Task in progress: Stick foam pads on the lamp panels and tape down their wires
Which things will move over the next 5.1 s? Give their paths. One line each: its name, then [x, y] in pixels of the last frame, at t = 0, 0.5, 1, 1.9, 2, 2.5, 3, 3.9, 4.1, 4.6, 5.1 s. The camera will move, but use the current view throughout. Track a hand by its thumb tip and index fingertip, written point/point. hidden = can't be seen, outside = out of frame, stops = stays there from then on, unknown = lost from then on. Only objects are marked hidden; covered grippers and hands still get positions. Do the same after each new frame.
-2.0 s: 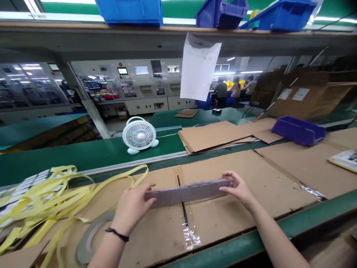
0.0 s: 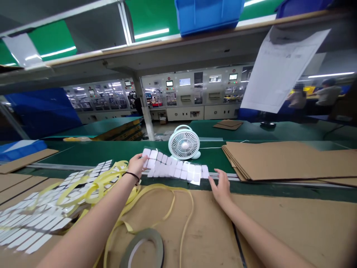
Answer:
sheet of white foam pads: [174, 166] [275, 198] [306, 232] [305, 241] [305, 242] [306, 244] [305, 242] [303, 228] [306, 233] [301, 228] [303, 229]
white foam pad: hidden hidden hidden hidden hidden hidden [243, 211] [259, 192] [258, 194] [260, 195] [257, 196]
left hand: [149, 155]/[148, 155] [256, 189]/[248, 182] [259, 231]/[252, 224] [253, 226]/[259, 231] [253, 226]/[257, 231] unknown
right hand: [211, 176]/[215, 169] [325, 216]/[286, 201] [269, 234]/[267, 239] [255, 224]/[254, 227] [255, 224]/[254, 228] [262, 219]/[255, 209] [256, 223]/[256, 218] [262, 226]/[267, 200] [259, 227]/[264, 201] [260, 223]/[264, 202] [259, 226]/[263, 204]

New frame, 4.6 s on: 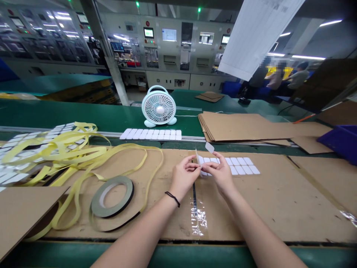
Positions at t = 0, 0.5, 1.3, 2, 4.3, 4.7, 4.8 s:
sheet of white foam pads: [229, 165] [229, 165] [229, 166] [229, 168] hidden [181, 159] [180, 157]
white lamp panel with circuit board: hidden hidden [340, 184] [340, 184] [309, 197] [283, 195] [276, 195]
white lamp panel with circuit board: hidden hidden hidden [347, 177] outside [353, 200] [345, 199]
white foam pad: [210, 147] [207, 148] [207, 150] [211, 144] outside [331, 156] [321, 157]
left hand: [201, 168]/[196, 156] [203, 170]/[195, 155] [199, 167]/[191, 152] [197, 162]/[200, 159] unknown
right hand: [204, 165]/[213, 153] [203, 166]/[211, 154] [203, 165]/[213, 156] [207, 163]/[213, 150] [331, 183]/outside [307, 182]/[329, 164] [301, 182]/[322, 163]

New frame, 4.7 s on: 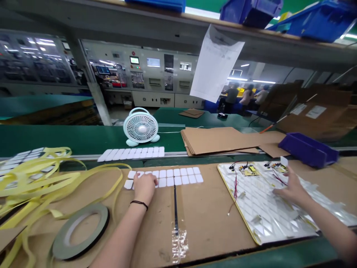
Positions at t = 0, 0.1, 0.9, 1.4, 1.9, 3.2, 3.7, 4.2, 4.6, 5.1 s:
sheet of white foam pads: [164, 177] [163, 176] [154, 164] stops
white lamp panel with circuit board: [255, 201] [249, 202] [188, 214] [162, 204] stops
white lamp panel with circuit board: [307, 197] [301, 197] [250, 205] [224, 206] stops
white foam pad: [284, 161] [277, 162] [218, 169] [204, 170] [228, 171] [231, 184] [231, 185] [231, 186] [231, 187] [225, 187]
white foam pad: hidden hidden hidden [193, 192] [198, 186] hidden hidden [185, 176] [182, 175] [182, 185]
left hand: [150, 181]/[156, 184] [154, 180]/[158, 179] [153, 174]/[151, 168] [176, 185]/[178, 181] [195, 192]/[194, 187] unknown
right hand: [273, 185]/[285, 167] [268, 186]/[279, 167] [211, 200]/[222, 176] [213, 199]/[209, 177] [230, 170]/[233, 173] [228, 181]/[231, 182] [227, 182]/[231, 183] [227, 183]/[233, 180] [233, 185]/[233, 181] [215, 178]/[221, 179]

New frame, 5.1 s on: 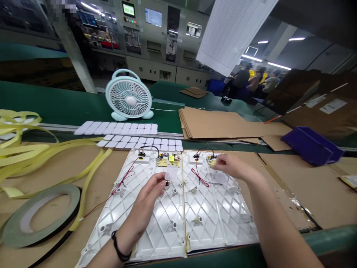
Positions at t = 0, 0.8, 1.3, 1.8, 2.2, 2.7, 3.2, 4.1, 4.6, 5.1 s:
white foam pad: [171, 174] [167, 178] [166, 179] [167, 179] [167, 180] [166, 180] [164, 184] [159, 194] stops
roll of tape with yellow backing: [42, 214] [42, 214] [42, 214] [42, 214] [42, 214] [42, 214] [42, 214] [36, 225] [61, 213] [51, 220]
left hand: [164, 180]/[167, 175] [169, 210]/[172, 192] [169, 211]/[173, 192] [170, 210]/[172, 191] [170, 211]/[172, 191] [170, 213]/[170, 194] [102, 259]/[112, 238] outside [23, 264]/[16, 231] outside
right hand: [211, 168]/[218, 169] [168, 175]/[173, 178] [168, 176]/[171, 179] [168, 177]/[171, 178] [168, 178]/[174, 178] [173, 173]/[177, 173] [169, 187]/[173, 180] outside outside outside

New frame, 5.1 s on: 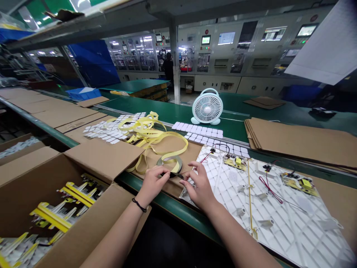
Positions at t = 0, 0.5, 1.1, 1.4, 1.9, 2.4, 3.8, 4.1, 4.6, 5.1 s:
strip of black tape: [180, 175] [194, 195] [254, 130] [239, 138] [240, 143] [262, 159] [222, 149] [217, 161] [214, 165] [214, 163]
red and black wire: [203, 159] [203, 159] [221, 157] [225, 159] [226, 163] [220, 166] [216, 165] [215, 164] [214, 161] hidden
left hand: [170, 172]/[172, 175] [182, 163]/[182, 165] [218, 153]/[220, 155] [221, 157]/[222, 159] [222, 160]/[223, 162] [215, 161]/[217, 165] [211, 161]/[217, 160] [210, 161]/[214, 158] stops
right hand: [184, 180]/[186, 181] [197, 196]/[198, 194] [245, 158]/[255, 138] [230, 160]/[243, 141] [238, 162]/[245, 146] [263, 168]/[263, 159] [225, 160]/[223, 155] [222, 162]/[228, 160] [215, 165]/[219, 160] [217, 165]/[218, 160]

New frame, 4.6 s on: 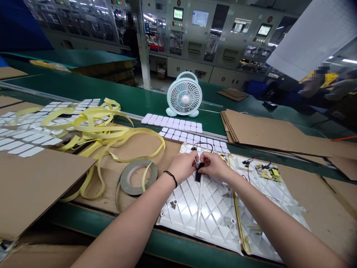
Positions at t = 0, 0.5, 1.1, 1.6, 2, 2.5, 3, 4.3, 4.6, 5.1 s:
roll of tape with yellow backing: [138, 176] [138, 176] [138, 176] [138, 176] [138, 176] [138, 176] [138, 176] [138, 184] [139, 184] [142, 188]
strip of black tape: [199, 172] [199, 171] [199, 171] [199, 170] [199, 169] [201, 168] [201, 171] [204, 182] stops
red and black wire: [197, 165] hidden hidden hidden hidden hidden [195, 169] [192, 175] stops
left hand: [194, 166]/[197, 162] [194, 165]/[197, 162] [194, 165]/[198, 161] [193, 165]/[200, 155] [192, 173]/[198, 174] [198, 172]/[198, 172] [189, 169]/[197, 166] [137, 207]/[141, 209] [136, 197]/[136, 206] [133, 206]/[138, 199]
right hand: [199, 171]/[203, 164] [201, 170]/[202, 165] [202, 169]/[201, 165] [200, 170]/[201, 162] [202, 167]/[200, 161] [205, 169]/[198, 158] [200, 177]/[200, 168] [140, 218]/[132, 210] [141, 228]/[135, 221] [151, 215]/[163, 213]

